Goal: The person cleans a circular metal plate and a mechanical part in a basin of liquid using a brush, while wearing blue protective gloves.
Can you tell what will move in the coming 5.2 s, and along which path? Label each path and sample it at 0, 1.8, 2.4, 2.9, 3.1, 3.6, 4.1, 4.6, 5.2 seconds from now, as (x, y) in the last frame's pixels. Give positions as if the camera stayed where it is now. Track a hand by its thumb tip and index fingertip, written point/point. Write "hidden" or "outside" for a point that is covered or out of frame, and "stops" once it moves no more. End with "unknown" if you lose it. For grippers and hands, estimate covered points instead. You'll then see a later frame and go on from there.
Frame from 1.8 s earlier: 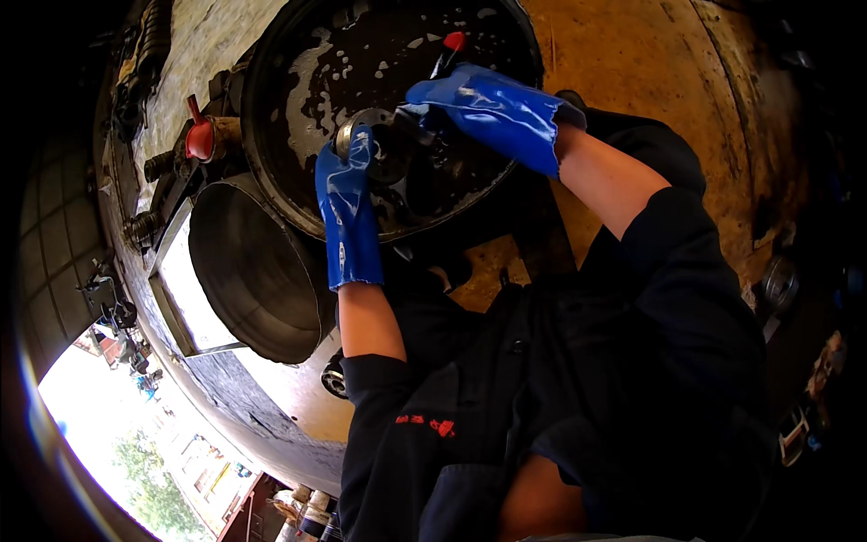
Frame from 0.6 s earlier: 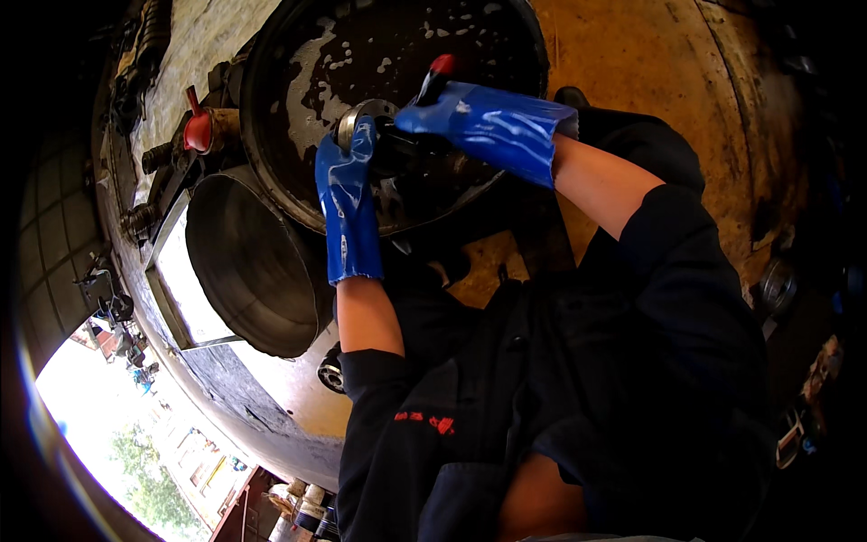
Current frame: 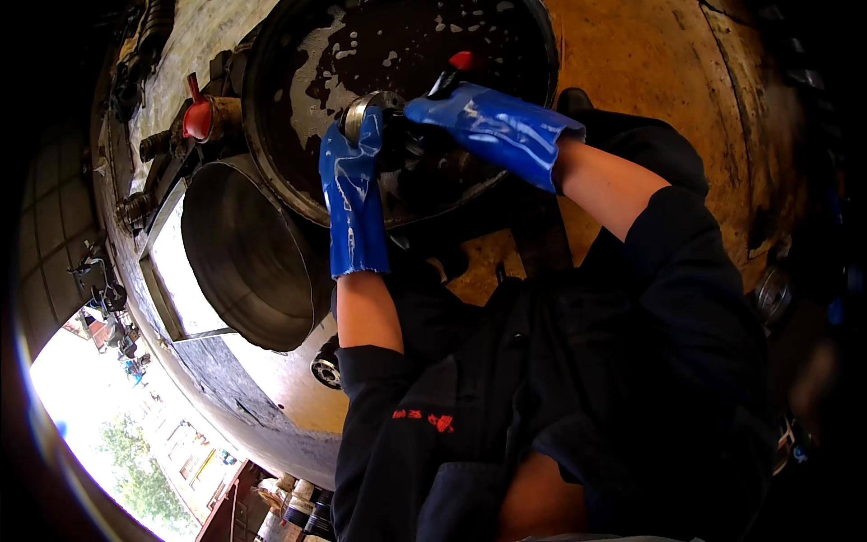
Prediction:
red and black handled brush: (444, 83) (428, 85) (395, 118) (394, 118) (400, 141) (426, 60) (394, 123) (394, 124) (430, 68)
round metal plate with holes: (377, 127) (374, 125) (367, 139) (364, 139) (365, 137) (360, 146) (368, 140) (373, 139) (366, 130)
left hand: (378, 110)/(359, 120) (362, 126)/(345, 140) (367, 116)/(355, 130) (370, 121)/(350, 131) (376, 133)/(343, 135) (369, 125)/(358, 139) (350, 103)/(344, 117) (352, 108)/(345, 122) (379, 134)/(348, 143)
right hand: (414, 110)/(423, 127) (411, 124)/(407, 119) (401, 129)/(405, 125) (390, 138)/(386, 122) (402, 140)/(394, 119) (441, 95)/(430, 95) (397, 136)/(404, 127) (397, 149)/(388, 134) (430, 75)/(436, 63)

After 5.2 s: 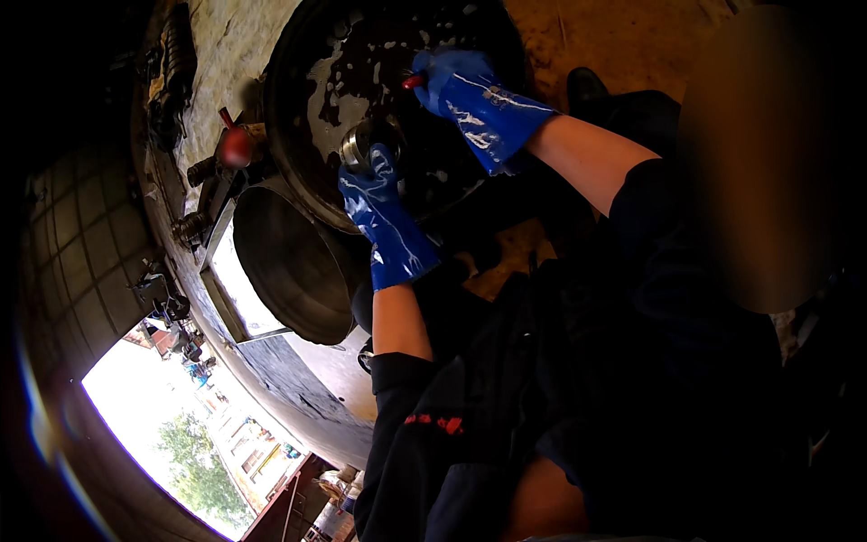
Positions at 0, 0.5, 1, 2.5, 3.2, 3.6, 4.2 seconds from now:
red and black handled brush: (413, 81) (402, 105) (397, 113) (385, 159) (418, 170) (374, 118) (389, 122)
round metal plate with holes: (370, 146) (382, 161) (379, 165) (380, 166) (384, 159) (374, 165) (376, 158)
left hand: (380, 149)/(358, 159) (357, 141)/(363, 148) (356, 144)/(359, 149) (358, 153)/(358, 154) (356, 148)/(367, 144) (364, 150)/(374, 150) (379, 146)/(385, 149)
right hand: (413, 88)/(419, 75) (395, 149)/(386, 147) (390, 144)/(398, 147) (393, 165)/(385, 150) (399, 165)/(379, 154) (381, 148)/(393, 140) (391, 155)/(406, 159)

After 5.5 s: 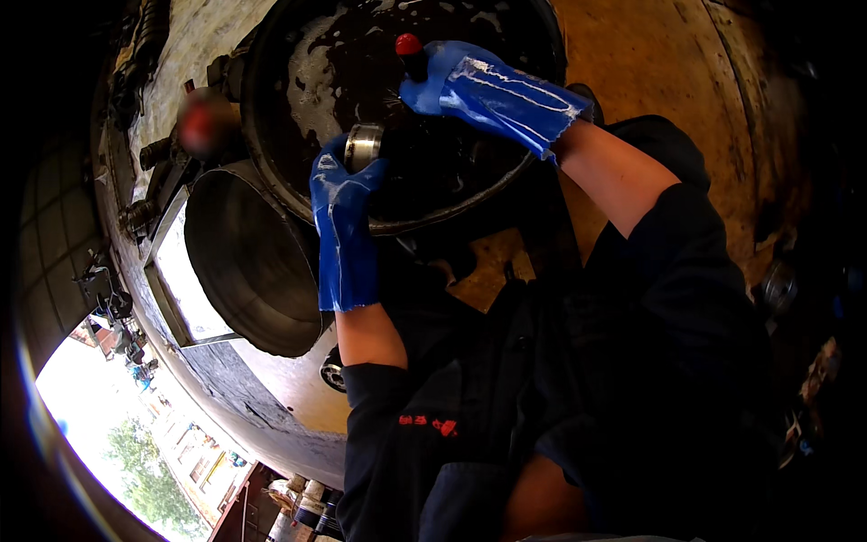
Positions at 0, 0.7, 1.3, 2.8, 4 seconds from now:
red and black handled brush: (415, 62) (388, 128) (372, 167) (459, 134) (491, 126)
round metal plate with holes: (364, 148) (373, 177) (349, 178) (349, 185) (363, 150)
left hand: (388, 162)/(359, 139) (378, 204)/(366, 153) (349, 197)/(320, 175) (342, 194)/(348, 183) (358, 156)/(359, 137)
right hand: (414, 93)/(429, 96) (387, 152)/(393, 141) (380, 176)/(382, 168) (464, 131)/(457, 118) (483, 123)/(469, 103)

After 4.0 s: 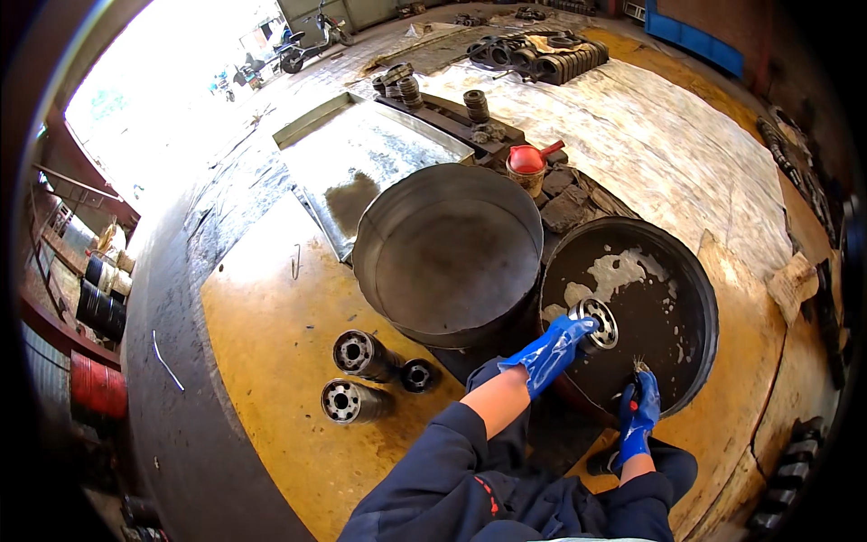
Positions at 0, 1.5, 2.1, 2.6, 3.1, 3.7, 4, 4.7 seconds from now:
round metal plate with holes: (595, 325) (595, 316) (577, 295) (570, 293) (601, 303) (511, 274) (408, 357) (404, 374)
left hand: (595, 325)/(598, 318) (596, 312)/(594, 301) (571, 287)/(571, 283) (563, 281)/(564, 282) (598, 314)/(602, 303) (498, 275)/(504, 261) (401, 357)/(401, 349) (400, 381)/(399, 375)

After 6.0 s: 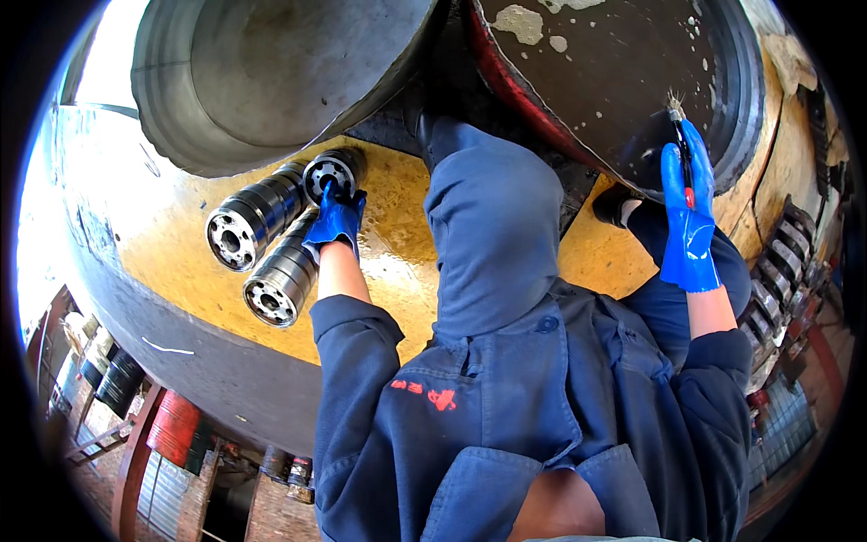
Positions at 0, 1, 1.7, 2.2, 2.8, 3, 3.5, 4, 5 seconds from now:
red and black handled brush: (684, 159) (720, 109) (764, 107) (762, 109) (765, 141) (766, 141) (765, 138) (771, 145) (771, 130)
left hand: (324, 187)/(335, 181) (458, 18)/outside (646, 116)/(652, 70) (626, 120)/(627, 93) (686, 20)/outside outside outside outside (646, 7)/outside
right hand: (674, 149)/(686, 125) (713, 97)/(698, 104) (758, 98)/(751, 104) (756, 103)/(746, 108) (768, 129)/(760, 118) (773, 137)/(763, 125) (770, 136)/(762, 126) (776, 144)/(770, 135) (776, 130)/(767, 122)

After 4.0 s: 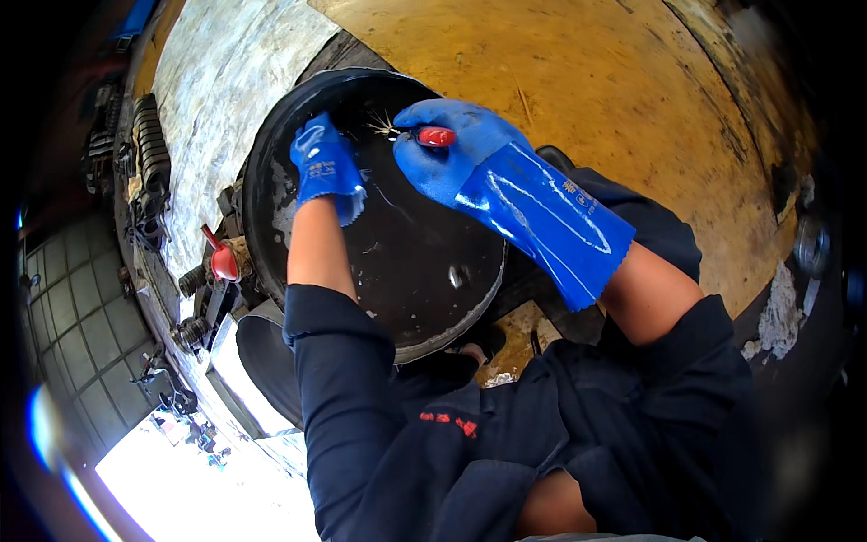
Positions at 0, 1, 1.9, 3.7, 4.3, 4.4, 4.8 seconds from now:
red and black handled brush: (421, 135) (402, 130) (400, 143) (381, 210) (392, 189) (401, 187) (381, 249)
round metal plate with holes: hidden (333, 146) (359, 166) (374, 262) (365, 278) (364, 280) (355, 285)
left hand: (343, 140)/(332, 118) (358, 162)/(345, 142) (357, 191)/(361, 186) (362, 284)/(367, 271) (359, 295)/(357, 278) (350, 290)/(353, 273) (353, 294)/(332, 279)
right hand: (406, 146)/(414, 125) (389, 141)/(400, 127) (385, 161)/(398, 155) (360, 257)/(374, 256) (376, 212)/(396, 209) (380, 205)/(402, 203) (377, 286)/(363, 287)

